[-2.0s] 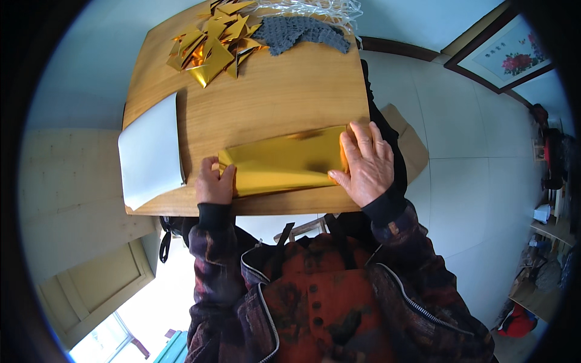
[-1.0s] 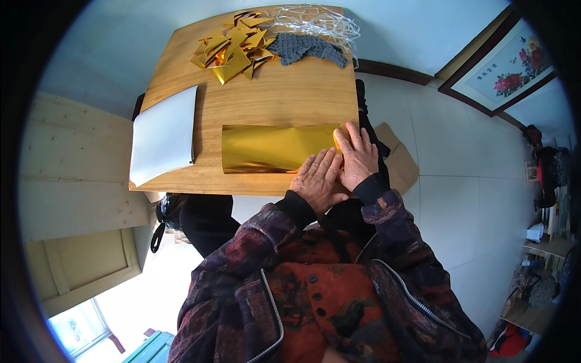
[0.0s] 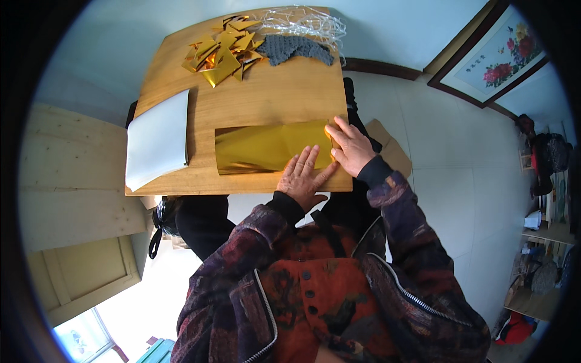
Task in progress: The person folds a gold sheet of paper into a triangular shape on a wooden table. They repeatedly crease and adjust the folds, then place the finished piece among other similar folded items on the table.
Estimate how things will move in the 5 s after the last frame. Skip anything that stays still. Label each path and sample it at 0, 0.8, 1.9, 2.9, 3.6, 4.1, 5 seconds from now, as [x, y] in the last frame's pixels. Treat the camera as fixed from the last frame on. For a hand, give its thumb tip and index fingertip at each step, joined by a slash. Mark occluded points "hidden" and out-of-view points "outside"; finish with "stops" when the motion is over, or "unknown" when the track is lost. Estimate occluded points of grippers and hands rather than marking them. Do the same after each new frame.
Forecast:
left hand: [326, 198]/[336, 163] [307, 171]/[310, 168] [243, 172]/[231, 147] unknown
right hand: [334, 150]/[331, 127] [304, 152]/[303, 131] [294, 168]/[297, 133] [317, 202]/[328, 167] [300, 210]/[306, 173] [310, 209]/[310, 171] [271, 170]/[278, 136]

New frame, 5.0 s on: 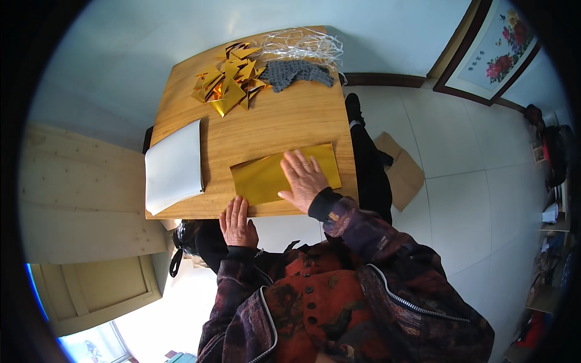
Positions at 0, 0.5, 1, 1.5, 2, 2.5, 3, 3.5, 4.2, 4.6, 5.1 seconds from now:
gold foil paper sheet: [286, 173] [287, 174] [289, 172] [274, 198] [269, 198] [269, 197] [275, 200] [275, 201] [274, 198] [270, 197] [272, 190]
left hand: [248, 223]/[244, 200] [255, 217]/[244, 200] [296, 215]/[284, 180] [270, 208]/[261, 181] [273, 218]/[250, 173] [272, 219]/[250, 173] [266, 213]/[247, 169] [263, 211]/[247, 169] [300, 237]/[299, 201] [289, 225]/[298, 205] [288, 221]/[293, 212]
right hand: [282, 192]/[287, 160] [318, 189]/[326, 157] [326, 166]/[326, 144] [327, 216]/[325, 189] [312, 234]/[309, 207] [312, 231]/[309, 206] [324, 241]/[321, 218] [305, 242]/[303, 211] [305, 240]/[302, 211] [312, 231]/[311, 202] [326, 201]/[325, 194]

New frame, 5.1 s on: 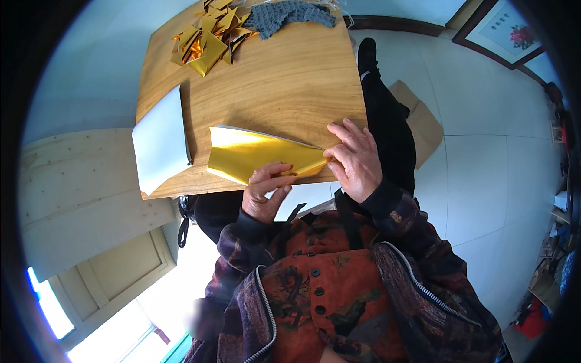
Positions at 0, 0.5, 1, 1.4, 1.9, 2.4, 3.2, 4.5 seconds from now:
left hand: [289, 189]/[293, 179] [280, 163]/[275, 168] [281, 163]/[273, 168] [282, 163]/[273, 168] [280, 161]/[271, 165] [281, 162]/[273, 166] [276, 155]/[271, 150] [276, 185]/[273, 170]
right hand: [333, 164]/[331, 157] [330, 156]/[336, 157] [330, 156]/[339, 155] [329, 154]/[338, 153] [288, 204]/[285, 163] [293, 203]/[287, 162] [300, 197]/[289, 159] [310, 193]/[281, 171]

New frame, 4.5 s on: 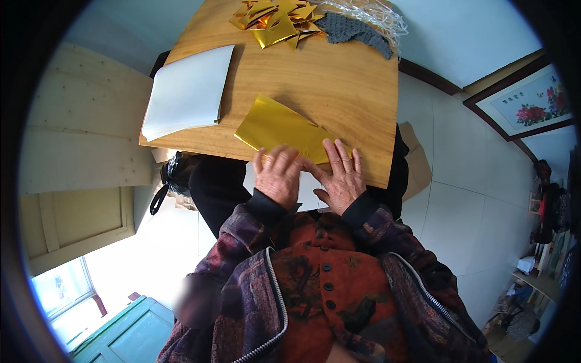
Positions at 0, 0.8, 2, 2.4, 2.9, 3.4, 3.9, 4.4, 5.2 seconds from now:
gold foil paper sheet: [290, 135] [292, 136] [286, 134] [286, 134] [294, 136] [293, 137] [295, 137] [305, 150] [315, 142]
left hand: [294, 172]/[299, 157] [292, 181]/[305, 162] [294, 181]/[308, 163] [283, 176]/[295, 166] [280, 172]/[290, 163] [282, 170]/[291, 165] [284, 168]/[293, 163] [321, 184]/[328, 176] [293, 138]/[296, 127]
right hand: [318, 191]/[304, 160] [349, 195]/[357, 156] [315, 162]/[314, 132] [310, 165]/[313, 132] [313, 204]/[310, 188] [316, 199]/[319, 161] [344, 191]/[357, 161] [334, 161]/[331, 159] [326, 119]/[322, 117]

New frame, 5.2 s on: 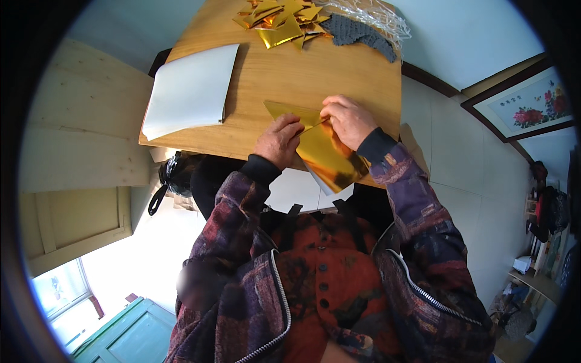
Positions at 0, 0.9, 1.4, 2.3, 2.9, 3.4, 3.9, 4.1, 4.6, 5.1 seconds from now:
gold foil paper sheet: [320, 142] [321, 143] [313, 133] [315, 132] [314, 135] stops
left hand: [298, 138]/[301, 128] [297, 148]/[307, 131] [300, 169]/[310, 149] [309, 149]/[302, 150] [309, 148]/[299, 153] [308, 151]/[300, 153] [305, 150]/[298, 152] [305, 149]/[297, 152] [307, 149]/[300, 152] [307, 154]/[299, 154]
right hand: [331, 120]/[327, 118] [342, 185]/[332, 170] [341, 168]/[340, 165] [350, 156]/[355, 156] [352, 160]/[358, 160] [325, 178]/[327, 159] [304, 190]/[312, 157] [303, 191]/[312, 158] [305, 192]/[316, 154] [315, 179]/[319, 153]

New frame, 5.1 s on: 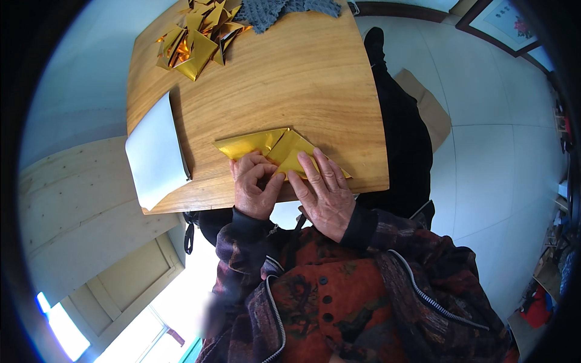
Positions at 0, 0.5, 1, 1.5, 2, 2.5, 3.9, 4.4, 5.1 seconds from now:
left hand: [284, 175]/[275, 178] [282, 174]/[275, 178] [284, 173]/[275, 180] [283, 173]/[275, 180] [282, 172]/[273, 179] [282, 171]/[273, 179] [296, 199]/[294, 153] [297, 193]/[296, 151] [279, 167]/[276, 136]
right hand: [301, 198]/[293, 172] [305, 198]/[290, 171] [302, 196]/[292, 172] [305, 196]/[292, 170] [299, 195]/[293, 170] [301, 193]/[293, 168] [342, 186]/[328, 160] [319, 206]/[312, 165] [308, 200]/[285, 169]

